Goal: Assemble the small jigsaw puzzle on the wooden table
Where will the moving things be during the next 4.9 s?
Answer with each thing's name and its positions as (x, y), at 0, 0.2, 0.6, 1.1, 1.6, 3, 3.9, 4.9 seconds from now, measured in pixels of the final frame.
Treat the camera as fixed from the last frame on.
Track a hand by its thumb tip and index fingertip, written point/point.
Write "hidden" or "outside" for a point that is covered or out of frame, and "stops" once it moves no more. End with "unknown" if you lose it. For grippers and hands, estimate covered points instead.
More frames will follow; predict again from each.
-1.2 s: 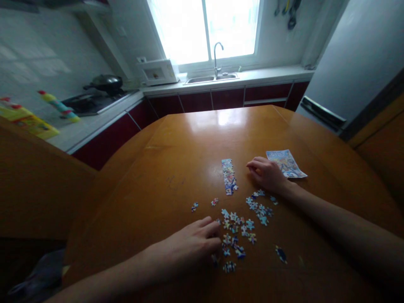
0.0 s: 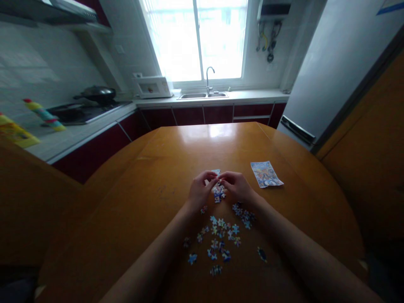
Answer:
navy and white jigsaw piece: (218, 178) (228, 176) (228, 178) (226, 178) (222, 186) (221, 196) stops
left hand: (219, 179)/(217, 178) (210, 181)/(210, 180) (208, 183)/(210, 184) (209, 185)/(211, 186) (212, 190)/(214, 189) (217, 198)/(222, 198) (217, 199)/(224, 203) (217, 200)/(221, 202)
right hand: (220, 182)/(217, 181) (229, 176)/(225, 176) (229, 179)/(226, 178) (227, 182)/(224, 179) (224, 189)/(221, 191) (224, 200)/(223, 206) (230, 199)/(226, 205) (230, 198)/(223, 203)

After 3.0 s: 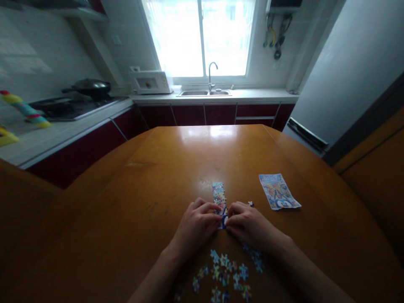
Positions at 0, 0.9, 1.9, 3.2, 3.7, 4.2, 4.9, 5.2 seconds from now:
assembled jigsaw strip: (220, 200) (220, 200) (220, 200) (220, 200) (220, 200) (220, 204) (213, 207) (213, 207)
left hand: (220, 221)/(226, 222) (220, 223)/(229, 229) (220, 225)/(226, 228) (194, 193)/(199, 195) (210, 187)/(208, 180) (227, 222)/(228, 182) (219, 223)/(221, 186) (219, 222)/(221, 186)
right hand: (229, 226)/(228, 233) (236, 223)/(231, 233) (236, 221)/(228, 228) (259, 190)/(253, 189) stops

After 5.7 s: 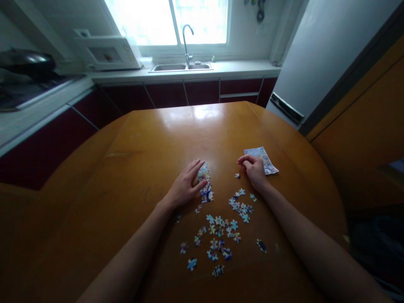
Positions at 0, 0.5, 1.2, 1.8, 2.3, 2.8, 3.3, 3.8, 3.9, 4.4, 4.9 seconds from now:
pale blue jigsaw piece: (242, 191) (242, 191) (242, 191) (242, 191) (242, 191) (242, 191) (242, 172) (237, 175) (234, 175) (210, 162) (208, 165)
left hand: (207, 181)/(204, 162) (205, 177)/(205, 162) (200, 173)/(202, 163) (200, 174)/(202, 163) (200, 174)/(203, 164) (200, 174)/(203, 164) (203, 177)/(208, 168) (206, 180)/(210, 169) stops
right hand: (243, 163)/(239, 162) (244, 163)/(239, 163) (242, 163)/(236, 162) (250, 183)/(247, 184) (247, 184)/(242, 185) (244, 192)/(240, 193) (244, 172)/(243, 170) (238, 176)/(240, 176) (234, 174)/(237, 175) (211, 160)/(211, 160) (209, 163)/(208, 163)

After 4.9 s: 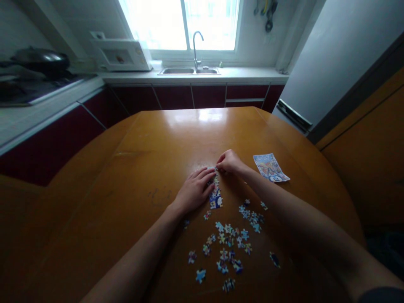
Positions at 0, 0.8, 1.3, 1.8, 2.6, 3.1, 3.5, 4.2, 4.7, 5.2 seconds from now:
right hand: (217, 167)/(216, 167) (217, 167)/(218, 166) (219, 165)/(219, 166) (218, 167)/(218, 167) (236, 160)/(230, 159) (250, 170)/(243, 168) (244, 174)/(238, 173) stops

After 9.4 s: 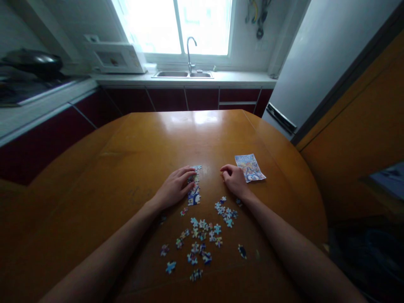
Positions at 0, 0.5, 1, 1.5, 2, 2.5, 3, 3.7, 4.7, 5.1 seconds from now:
light blue jigsaw piece: (194, 221) (194, 221) (194, 221) (194, 221) (194, 221) (194, 222) (203, 189) (203, 212) (209, 189) (211, 197)
right hand: (224, 172)/(219, 172) (228, 168)/(224, 168) (227, 169)/(223, 168) (229, 199)/(224, 203) (200, 216)/(199, 222) (197, 222)/(195, 224) (205, 188)/(203, 190) (211, 194)/(209, 198) (212, 187)/(206, 189) (213, 194)/(209, 197)

